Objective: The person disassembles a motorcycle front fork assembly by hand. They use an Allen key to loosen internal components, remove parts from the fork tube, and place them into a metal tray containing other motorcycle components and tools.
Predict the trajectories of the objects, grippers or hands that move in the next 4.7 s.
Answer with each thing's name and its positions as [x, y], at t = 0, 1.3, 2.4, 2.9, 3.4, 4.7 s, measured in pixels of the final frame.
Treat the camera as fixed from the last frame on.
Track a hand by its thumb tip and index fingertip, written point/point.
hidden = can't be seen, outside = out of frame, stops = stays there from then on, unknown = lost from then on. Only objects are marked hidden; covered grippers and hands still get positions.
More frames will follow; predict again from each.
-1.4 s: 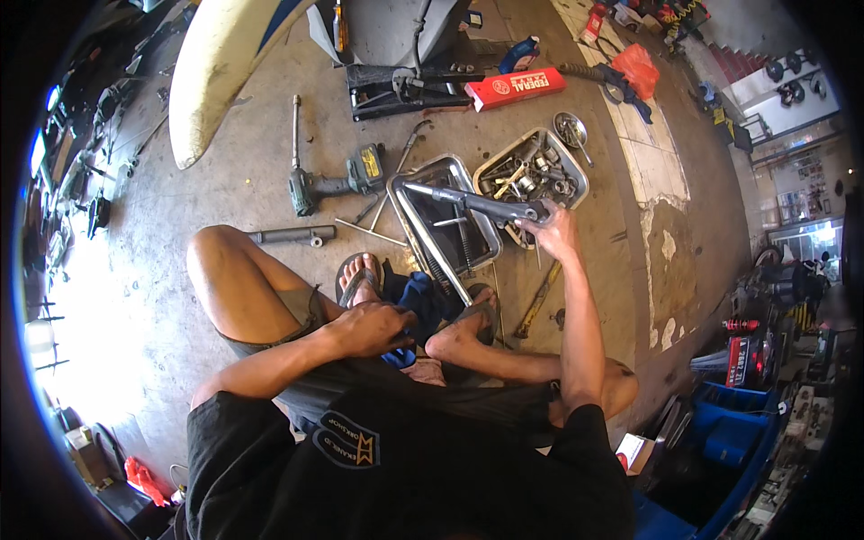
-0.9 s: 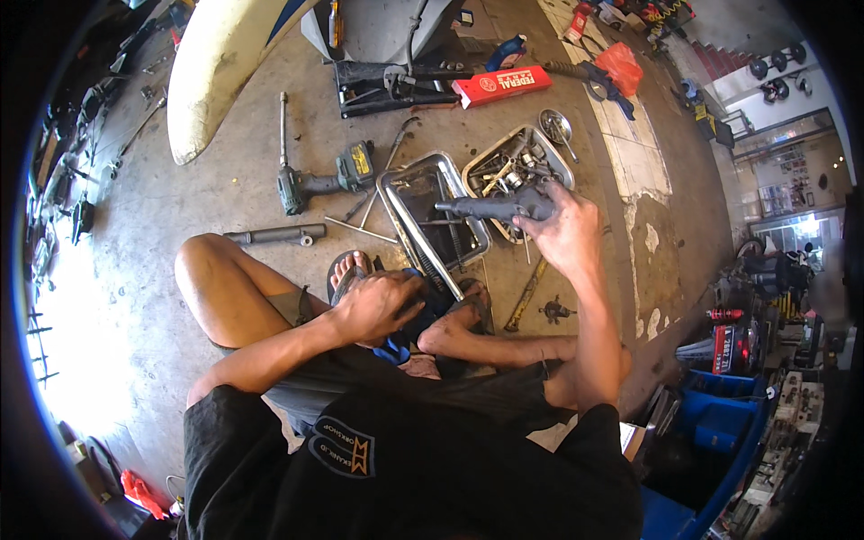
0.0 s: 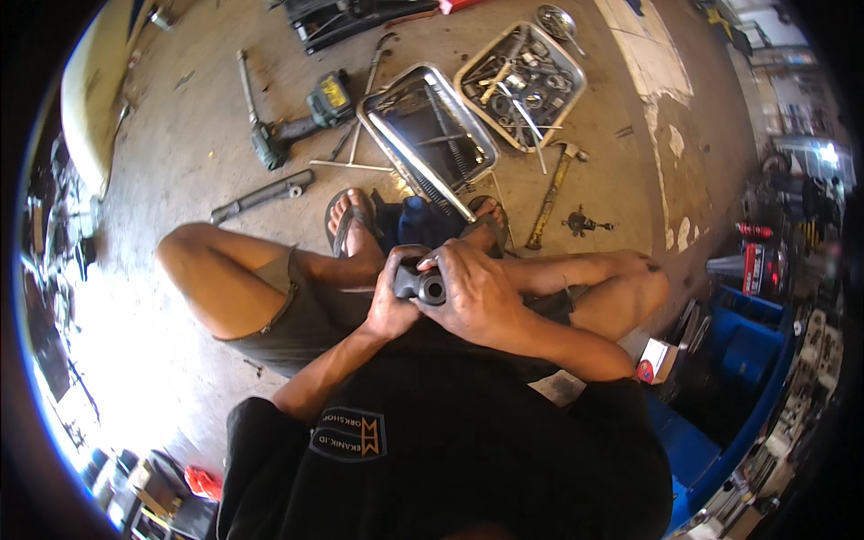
dark fork outer tube: [419, 281] [391, 279] [430, 281] [431, 280] [434, 293] [443, 305]
long silver Allen key: [528, 123] [522, 111] [572, 264] [494, 297] [496, 296] [501, 305]
left hand: [437, 290]/[422, 255] [416, 298]/[403, 260] [455, 308]/[445, 268] [455, 307]/[447, 268] [452, 324]/[452, 289] [463, 337]/[460, 295]
right hand: [426, 296]/[432, 262] [534, 157]/[542, 143] [572, 266]/[568, 254] [565, 315]/[557, 293] [580, 304]/[555, 281] [489, 311]/[470, 295]

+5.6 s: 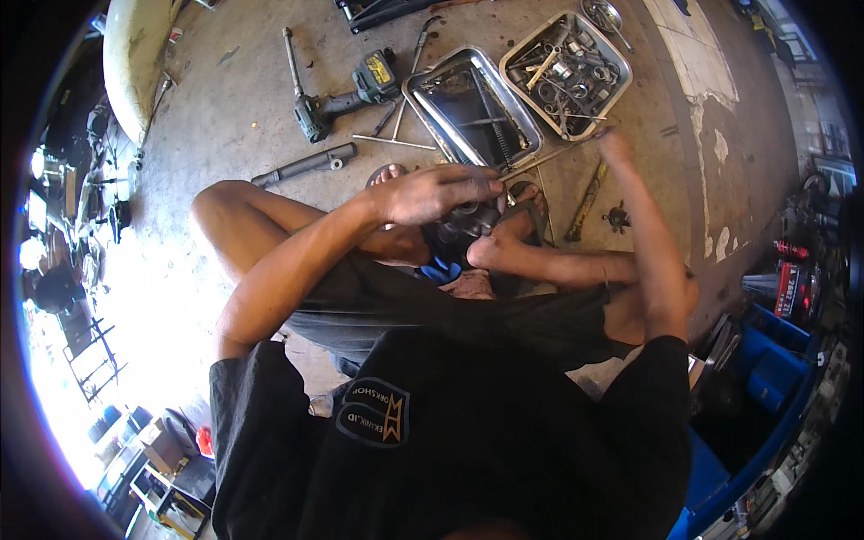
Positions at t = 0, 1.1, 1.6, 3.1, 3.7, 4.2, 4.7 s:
dark fork outer tube: [466, 220] [461, 214] [447, 271] [451, 261] [455, 258] [453, 275] [456, 266]
long silver Allen key: [536, 162] [523, 163] [520, 232] [505, 306] [518, 330] [561, 276] [571, 176]
long silver Allen key: [589, 119] [411, 301] [384, 328] [393, 356] [394, 362] hidden hidden
left hand: [485, 191]/[487, 205] [481, 185]/[485, 188] [450, 269]/[465, 255] [470, 334]/[466, 312] [450, 354]/[451, 336] [466, 361]/[496, 363] [486, 347]/[506, 345]
right hand: [599, 132]/[603, 138] [412, 246]/[411, 258] [398, 280]/[397, 285] [605, 238]/[589, 236] [619, 273]/[598, 287] [639, 241]/[619, 250] [589, 158]/[567, 165]

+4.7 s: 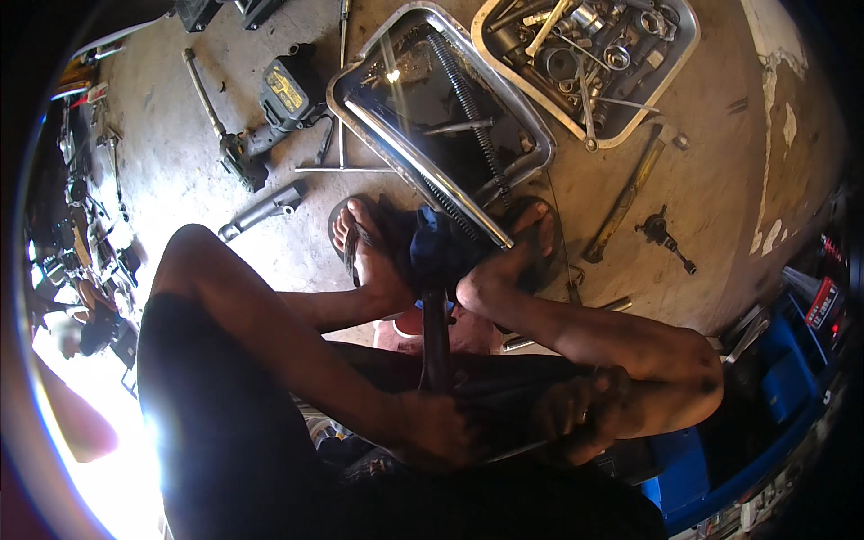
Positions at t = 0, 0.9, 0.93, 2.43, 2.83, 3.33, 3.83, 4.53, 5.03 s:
dark fork outer tube: [435, 346] hidden hidden [426, 386] [416, 383] [407, 366] [353, 317] [389, 339] [401, 346]
long silver Allen key: [521, 448] [360, 360] [342, 366] [425, 470] [425, 466] [425, 460] [385, 405] [394, 373] [323, 389]
long silver Allen key: hidden [383, 465] [384, 463] [387, 438] [382, 446] [377, 427] [354, 391] [378, 406] [393, 410]
left hand: [450, 456]/[475, 443] [455, 439]/[471, 411] [453, 437]/[469, 409] [435, 409]/[445, 380] [429, 417]/[443, 377] [425, 394]/[423, 356] [381, 346]/[365, 285] [417, 373]/[410, 315] [433, 384]/[435, 328]
right hand: [587, 378]/[546, 379] [367, 405]/[374, 372] [357, 404]/[364, 372] [418, 517]/[422, 489] [391, 508]/[397, 483] [431, 517]/[449, 496] [418, 463]/[416, 432] [434, 400]/[452, 379] [423, 420]/[414, 393]

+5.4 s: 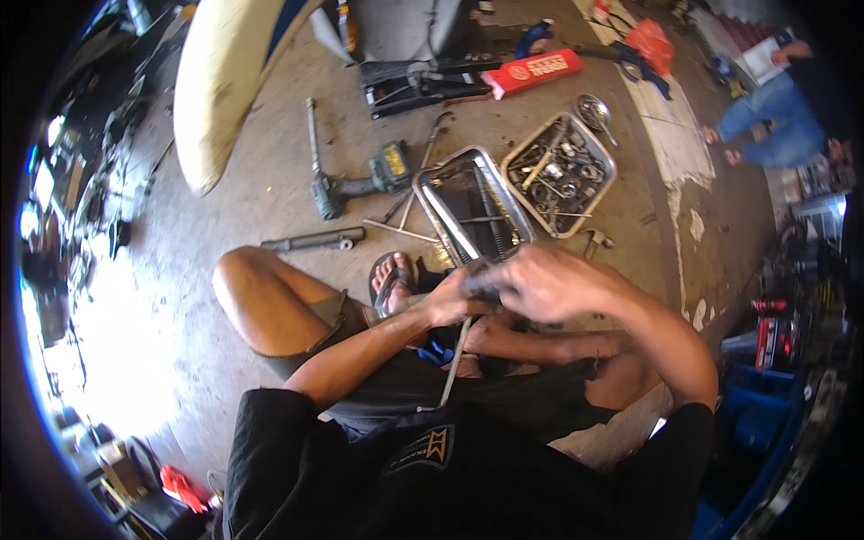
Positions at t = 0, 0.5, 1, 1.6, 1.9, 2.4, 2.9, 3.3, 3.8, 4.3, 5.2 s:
long silver Allen key: [421, 308] [526, 277] [489, 279] [440, 283] [435, 290] [517, 358] [542, 240] [547, 242] [548, 240] [554, 242] [553, 253]
long silver Allen key: [455, 362] [459, 359] [457, 365] [455, 366] [452, 364] [448, 361] [445, 361] [441, 355] [448, 341] [448, 342] [443, 358]
left hand: [495, 313]/[498, 276] [501, 310]/[500, 276] [504, 308]/[501, 279] [505, 316]/[504, 281] [499, 311]/[497, 278] [493, 314]/[492, 277] [495, 320]/[490, 283] [485, 317]/[483, 282] [486, 320]/[486, 284] [486, 322]/[484, 287] [487, 326]/[484, 293]
right hand: [514, 295]/[482, 289] [555, 283]/[533, 279] [537, 290]/[510, 294] [539, 288]/[514, 289] [536, 285]/[512, 286] [499, 290]/[494, 282] [506, 293]/[508, 277] [497, 291]/[500, 272] [503, 295]/[501, 277] [522, 297]/[509, 275] [519, 299]/[503, 281]

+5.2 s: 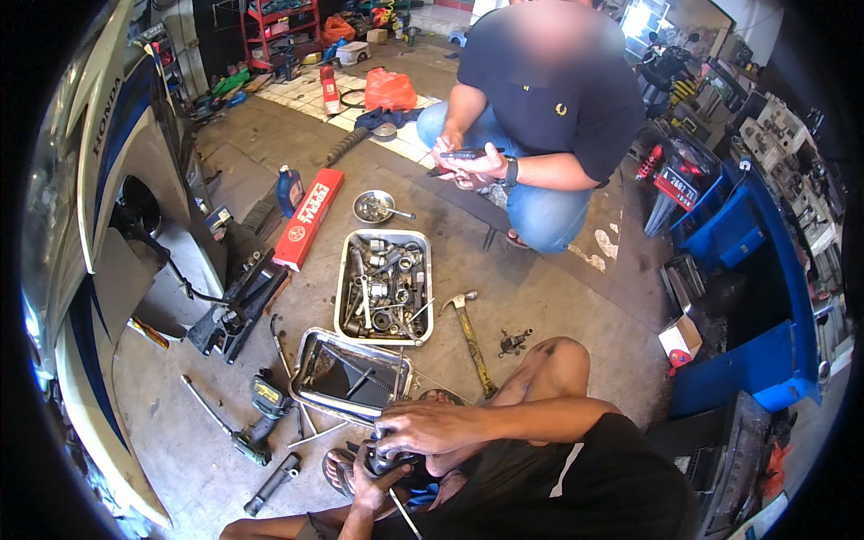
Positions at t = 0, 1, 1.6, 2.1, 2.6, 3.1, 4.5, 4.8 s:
dark fork outer tube: [385, 459] [392, 448] [394, 455] [386, 465] [380, 471] [374, 473] [397, 477] [396, 475]
long silver Allen key: [397, 391] [399, 425] [387, 431] [380, 439] [355, 467] [336, 451] [408, 472] [404, 471]
long silver Allen key: [404, 513] [401, 494] [408, 497] [406, 509] [407, 518] [399, 518] [418, 534] [415, 534]
left hand: [412, 470]/[390, 449] [411, 461]/[396, 435] [411, 465]/[394, 435] [404, 474]/[388, 458] [400, 472]/[373, 450] [388, 472]/[374, 461] [423, 485]/[396, 460] [421, 483]/[394, 458]
right hand: [402, 446]/[380, 444] [405, 431]/[388, 425] [400, 423]/[385, 414] [385, 446]/[360, 421] [387, 474]/[354, 461] [379, 479]/[348, 455] [396, 484]/[384, 466] [398, 481]/[378, 470]

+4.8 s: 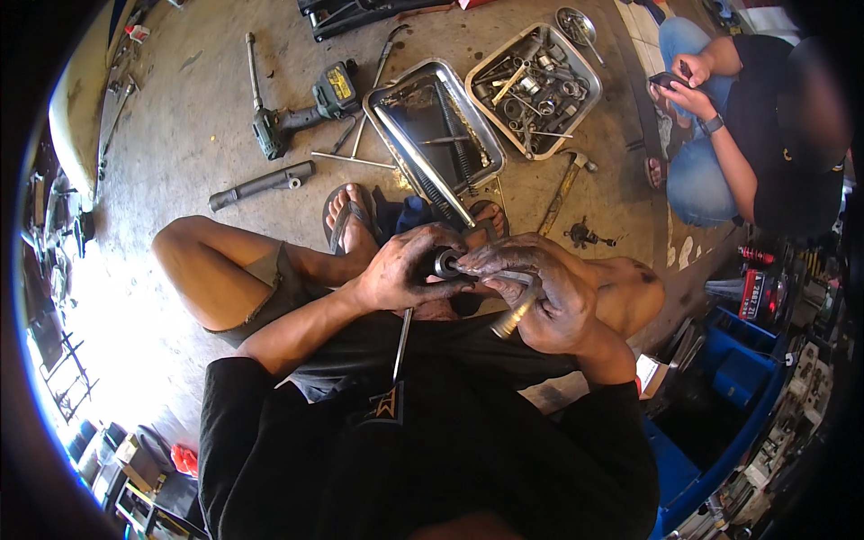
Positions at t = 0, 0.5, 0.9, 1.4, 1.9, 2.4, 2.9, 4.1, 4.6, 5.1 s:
dark fork outer tube: [440, 263] [443, 265] [439, 258] [445, 263] [448, 275] stops
long silver Allen key: [513, 278] [517, 277] [507, 266] [516, 261] [520, 281] [524, 265] [523, 285] [518, 271] [514, 260] [519, 272]
left hand: [455, 291]/[458, 244] [457, 291]/[460, 246] [454, 286]/[457, 239] [458, 289]/[461, 243] [456, 295]/[464, 256] [455, 296]/[467, 261] stops
right hand: [484, 283]/[487, 254] [482, 277]/[480, 255] [467, 269]/[469, 245] [473, 264]/[473, 254] [472, 276]/[474, 260] [477, 266]/[479, 254] [472, 281]/[476, 267] [494, 274]/[494, 256] [473, 267]/[497, 248] [491, 277]/[493, 261]

